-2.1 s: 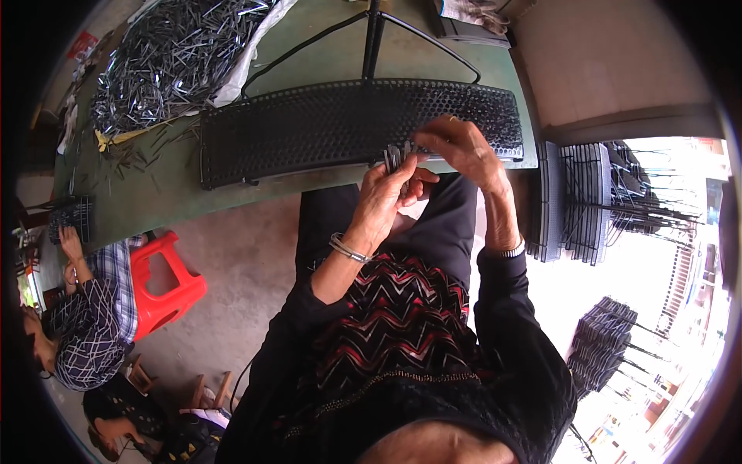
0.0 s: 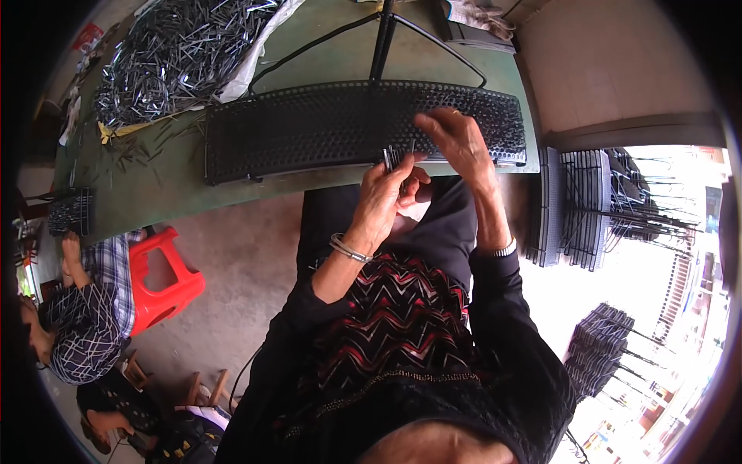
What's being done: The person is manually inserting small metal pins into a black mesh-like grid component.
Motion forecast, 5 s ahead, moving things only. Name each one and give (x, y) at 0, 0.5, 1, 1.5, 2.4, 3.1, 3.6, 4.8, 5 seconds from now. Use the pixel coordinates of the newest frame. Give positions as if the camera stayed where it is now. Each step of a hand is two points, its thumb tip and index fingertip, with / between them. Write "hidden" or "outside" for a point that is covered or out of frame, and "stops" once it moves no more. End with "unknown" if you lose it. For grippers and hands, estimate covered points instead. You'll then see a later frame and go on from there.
left hand: (409, 152)/(422, 161) (401, 148)/(407, 153) (417, 155)/(424, 164) (414, 153)/(424, 161) (410, 156)/(425, 169) (405, 151)/(418, 160) (419, 153)/(428, 174) (401, 152)/(416, 162) (402, 150)/(417, 161)
right hand: (429, 110)/(435, 105) (417, 176)/(415, 163) (426, 147)/(424, 148) (429, 141)/(426, 142) (436, 83)/(439, 83) (425, 106)/(427, 102) (430, 146)/(423, 143) (434, 86)/(434, 83) (426, 87)/(427, 83)

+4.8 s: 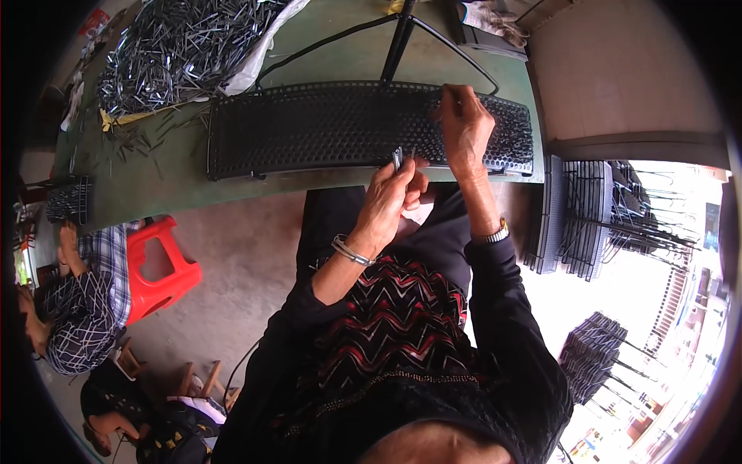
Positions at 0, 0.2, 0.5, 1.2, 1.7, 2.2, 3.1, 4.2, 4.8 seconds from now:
bunch of small metal pins: (399, 158) (399, 155) (401, 154) (419, 168) (403, 162) (403, 159) (408, 156) (412, 158) (416, 160)
left hand: (410, 156)/(425, 167) (411, 154)/(426, 166) (411, 154)/(428, 163) (432, 170)/(442, 183) (420, 158)/(424, 179) (413, 156)/(427, 170) (418, 159)/(435, 163) (420, 161)/(439, 166) (425, 159)/(441, 177)
right hand: (447, 91)/(448, 88) (440, 92)/(441, 88) (429, 91)/(430, 84) (431, 160)/(428, 159) (461, 102)/(459, 102) (436, 90)/(440, 90) (422, 85)/(424, 80) (419, 129)/(420, 125) (426, 152)/(423, 150)

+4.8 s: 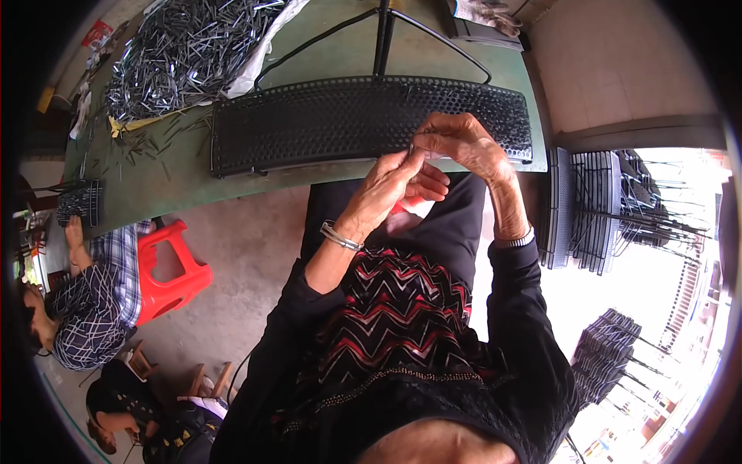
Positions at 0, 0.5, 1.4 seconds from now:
left hand: (420, 148)/(438, 166) (413, 150)/(430, 167) (409, 159)/(425, 165)
right hand: (421, 141)/(419, 140) (411, 142)/(408, 143) (400, 66)/(398, 63)

